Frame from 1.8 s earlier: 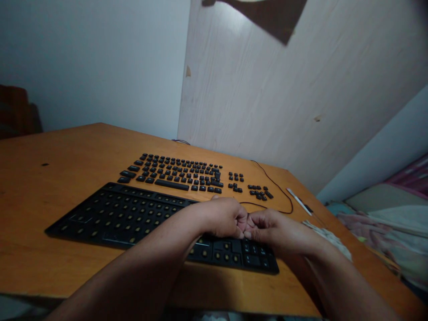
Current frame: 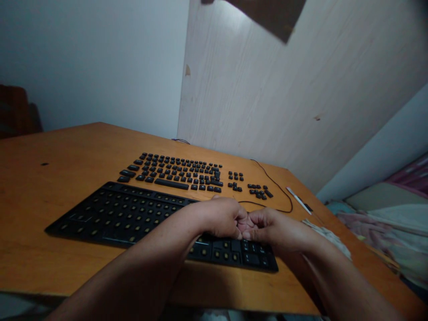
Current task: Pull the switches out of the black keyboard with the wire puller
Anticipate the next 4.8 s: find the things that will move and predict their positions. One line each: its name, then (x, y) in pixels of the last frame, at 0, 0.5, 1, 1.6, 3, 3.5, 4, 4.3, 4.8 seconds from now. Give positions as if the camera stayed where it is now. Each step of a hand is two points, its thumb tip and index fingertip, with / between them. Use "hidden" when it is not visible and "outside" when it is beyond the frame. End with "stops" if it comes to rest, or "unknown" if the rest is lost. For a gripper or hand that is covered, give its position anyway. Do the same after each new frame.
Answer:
left hand: (238, 238)/(238, 236) (240, 237)/(238, 235) (239, 236)/(237, 234) (240, 235)/(238, 234) (238, 234)/(237, 234) (238, 214)/(241, 215) (238, 207)/(240, 210) stops
right hand: (244, 237)/(247, 243) (246, 235)/(252, 241) (244, 236)/(249, 243) (248, 238)/(254, 241) (251, 239)/(251, 240) (250, 233)/(256, 235) stops

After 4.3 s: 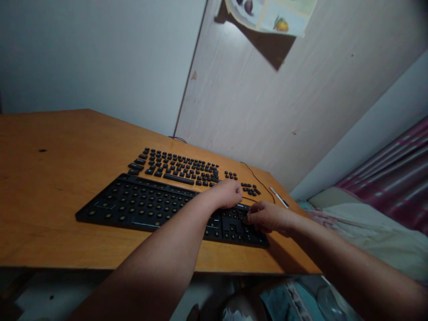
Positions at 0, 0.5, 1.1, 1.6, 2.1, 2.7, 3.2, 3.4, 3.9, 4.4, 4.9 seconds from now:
right hand: (245, 222)/(250, 223) (245, 222)/(252, 224) (245, 223)/(251, 224) (245, 223)/(250, 224) (243, 224)/(249, 225) (241, 223)/(255, 224) (257, 225)/(252, 226) (260, 235)/(248, 226) (259, 237)/(245, 227) (259, 235)/(245, 227) (257, 206)/(252, 205)

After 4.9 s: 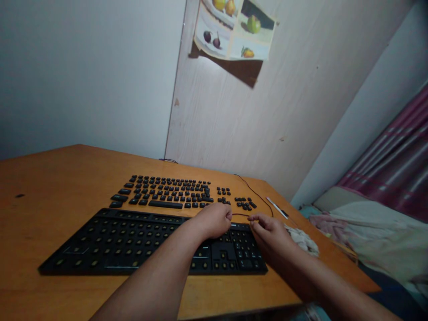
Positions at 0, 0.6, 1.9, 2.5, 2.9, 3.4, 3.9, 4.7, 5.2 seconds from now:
small black keycap: (245, 208) (245, 207) (244, 212) (245, 244) (243, 246) (242, 246) stops
right hand: (253, 223)/(248, 222) (248, 209)/(246, 208) (247, 215)/(247, 216) (253, 251)/(249, 248) (253, 250)/(251, 248) (250, 251)/(246, 247) (249, 251)/(247, 248) (248, 252)/(247, 247) (247, 248)/(248, 248)

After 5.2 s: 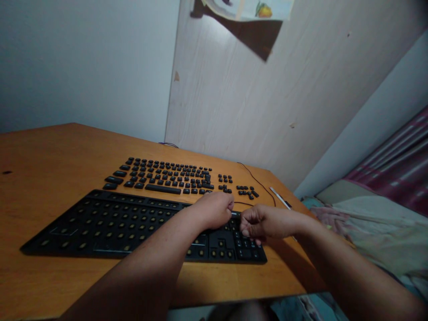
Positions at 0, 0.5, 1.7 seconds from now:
small black keycap: (242, 232) (251, 234) (248, 230)

